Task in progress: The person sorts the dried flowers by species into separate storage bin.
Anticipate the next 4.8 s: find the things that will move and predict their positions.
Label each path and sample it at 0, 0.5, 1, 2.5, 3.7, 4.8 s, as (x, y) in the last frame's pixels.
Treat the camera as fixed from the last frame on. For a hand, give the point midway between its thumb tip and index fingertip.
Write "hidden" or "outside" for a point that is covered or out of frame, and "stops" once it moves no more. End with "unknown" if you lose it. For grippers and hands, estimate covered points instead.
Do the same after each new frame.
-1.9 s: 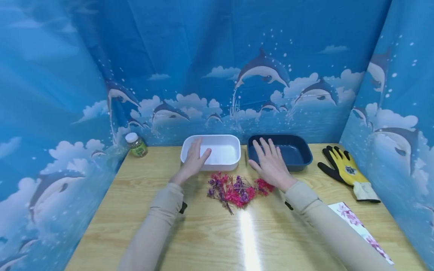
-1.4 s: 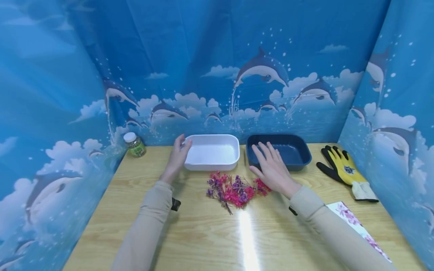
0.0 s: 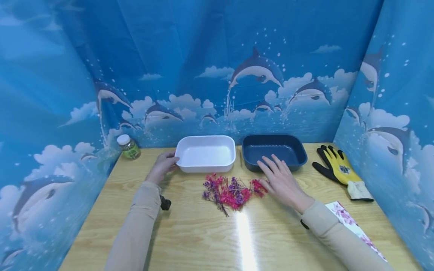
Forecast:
pink dried flower sprig: (255, 188) (255, 188) (255, 188) (261, 190) (268, 190) (264, 176)
right hand: (258, 171) (262, 177) (256, 187) (257, 184) (268, 186) (262, 169)

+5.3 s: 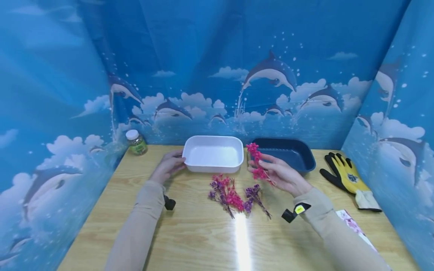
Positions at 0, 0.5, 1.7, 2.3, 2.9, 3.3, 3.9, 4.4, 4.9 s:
pink dried flower sprig: (257, 162) (243, 155) (214, 144) (207, 145) (201, 147) (200, 155) stops
right hand: (258, 158) (243, 149) (213, 138) (205, 140) (201, 143) (200, 144) (209, 140) (231, 139) (252, 150)

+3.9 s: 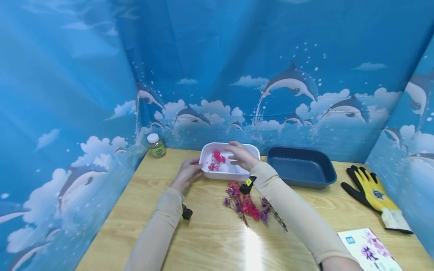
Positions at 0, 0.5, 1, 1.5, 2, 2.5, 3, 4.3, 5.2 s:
pink dried flower sprig: (250, 207) (250, 207) (250, 207) (250, 207) (250, 207) (249, 209) (249, 201) (256, 172) (257, 160)
right hand: (226, 146) (249, 146) (270, 158) (258, 181) (249, 195) (247, 205) (250, 201) (255, 169) (258, 160)

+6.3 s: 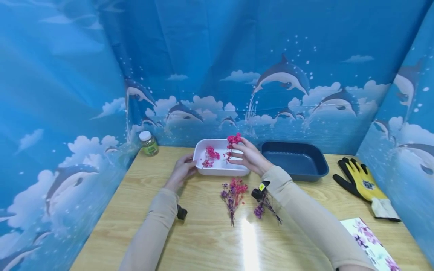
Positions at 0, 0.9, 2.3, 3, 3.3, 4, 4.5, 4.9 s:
pink dried flower sprig: (233, 145) (217, 143) (220, 149) (211, 148) (206, 152) stops
right hand: (236, 140) (215, 143) (222, 148) (214, 144) (213, 145) (214, 148) (227, 154) (230, 175)

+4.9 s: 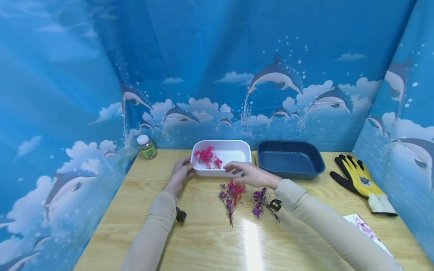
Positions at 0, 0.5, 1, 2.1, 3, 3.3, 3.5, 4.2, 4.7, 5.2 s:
pink and cream dried flower sprig: (237, 191) (237, 191) (238, 192) (243, 193) (237, 186) (238, 182) (237, 185) (244, 185) (246, 182) (248, 169)
right hand: (227, 175) (229, 187) (235, 192) (244, 195) (237, 180) (233, 183) (234, 183) (238, 179) (240, 178) (249, 164)

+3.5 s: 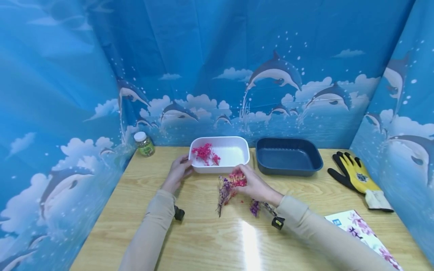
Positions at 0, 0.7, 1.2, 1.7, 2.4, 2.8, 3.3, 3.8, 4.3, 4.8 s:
pink and cream dried flower sprig: (235, 182) (243, 182) (245, 179) (246, 167) (250, 157) (247, 150) (238, 142) (229, 143) (226, 149) (225, 154)
right hand: (233, 181) (236, 177) (238, 175) (247, 161) (250, 149) (245, 143) (236, 138) (227, 138) (225, 145) (230, 142)

